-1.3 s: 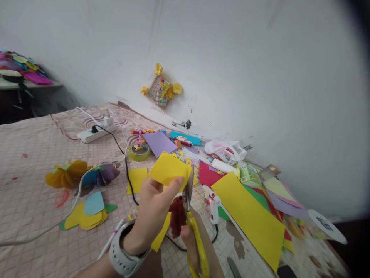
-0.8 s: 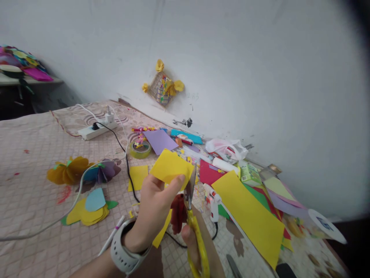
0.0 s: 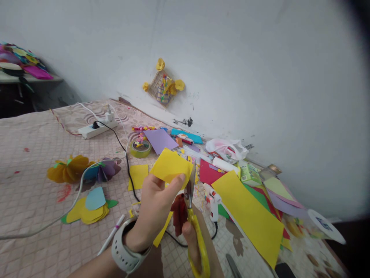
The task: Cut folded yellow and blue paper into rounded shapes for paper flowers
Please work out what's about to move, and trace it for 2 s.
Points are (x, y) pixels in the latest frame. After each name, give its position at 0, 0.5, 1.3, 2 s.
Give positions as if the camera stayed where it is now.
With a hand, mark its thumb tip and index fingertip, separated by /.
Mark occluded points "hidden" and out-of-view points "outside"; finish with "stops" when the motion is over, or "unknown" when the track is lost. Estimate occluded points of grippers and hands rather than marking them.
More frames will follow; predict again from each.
left hand: (184, 174)/(182, 164) (183, 175)/(183, 170) (184, 176)/(184, 173) (184, 176)/(184, 167)

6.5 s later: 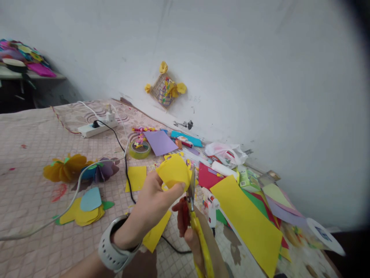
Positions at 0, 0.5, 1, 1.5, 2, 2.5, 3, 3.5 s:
scissors with red and yellow handles: (193, 213) (193, 213) (193, 213) (193, 212) (194, 211) (194, 212) (195, 211) (239, 211)
folded yellow paper: (175, 172) (175, 172) (175, 172) (174, 172) (174, 172) (173, 172) (173, 173) (182, 178)
left hand: (188, 183)/(186, 183) (187, 184)/(186, 188) (187, 183)/(187, 187) (186, 182)/(186, 185) (187, 182)/(187, 182) (187, 183)/(184, 185) (187, 184)/(185, 187) (195, 191)/(197, 190)
right hand: (180, 232)/(171, 213) (181, 235)/(171, 214) (182, 234)/(173, 217) (188, 230)/(177, 219) (188, 225)/(178, 216) (188, 224)/(180, 220) (189, 226)/(184, 224) (229, 222)/(215, 214)

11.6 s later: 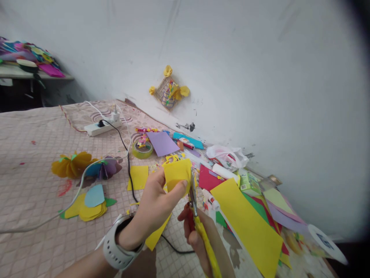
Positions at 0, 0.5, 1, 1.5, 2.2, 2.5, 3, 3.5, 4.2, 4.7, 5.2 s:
left hand: (188, 180)/(189, 181) (188, 180)/(189, 181) (187, 180)/(188, 183) (188, 180)/(189, 182) (187, 179)/(187, 179) (188, 180)/(187, 181) (190, 187)/(186, 190) stops
right hand: (189, 234)/(180, 224) (190, 229)/(183, 227) (193, 231)/(180, 227) (191, 228)/(184, 228) (184, 227)/(186, 229) (191, 234)/(181, 227) (194, 239)/(181, 224) (194, 234)/(180, 224) (193, 232)/(183, 228) (192, 234)/(187, 231) (196, 229)/(187, 231)

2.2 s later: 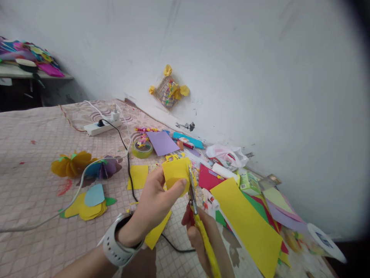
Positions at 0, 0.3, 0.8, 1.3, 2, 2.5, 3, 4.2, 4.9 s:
left hand: (187, 178)/(187, 178) (188, 179)/(187, 180) (189, 186)/(186, 189) (190, 185)/(183, 191) (190, 185)/(184, 190) (191, 186)/(184, 190) (190, 185)/(183, 188) (189, 186)/(181, 189) (188, 186)/(177, 190)
right hand: (184, 226)/(186, 228) (190, 233)/(181, 225) (194, 237)/(180, 222) (193, 233)/(179, 223) (192, 231)/(183, 227) (191, 232)/(186, 230) (195, 227)/(187, 230) (187, 223)/(188, 235) (191, 227)/(193, 235)

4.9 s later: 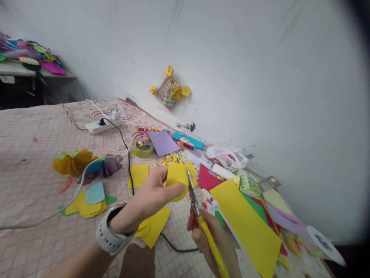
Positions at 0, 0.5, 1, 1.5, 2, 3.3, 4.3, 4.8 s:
scissors with red and yellow handles: (199, 216) (200, 217) (201, 217) (201, 217) (201, 217) (201, 218) (241, 212) (237, 210)
folded yellow paper: (177, 180) (177, 182) (179, 184) (179, 184) (180, 185) (176, 186) (199, 210) (201, 216)
left hand: (188, 186)/(177, 189) (187, 188)/(176, 191) (189, 194)/(179, 196) (190, 193)/(181, 195) (191, 195)/(182, 197) (185, 197)/(176, 197) (195, 220)/(193, 221) (203, 223)/(201, 226)
right hand: (190, 226)/(192, 234) (190, 227)/(194, 234) (196, 236)/(188, 228) (196, 233)/(190, 228) (198, 232)/(191, 229) (195, 233)/(194, 235) (210, 213)/(215, 206) (206, 212)/(213, 206)

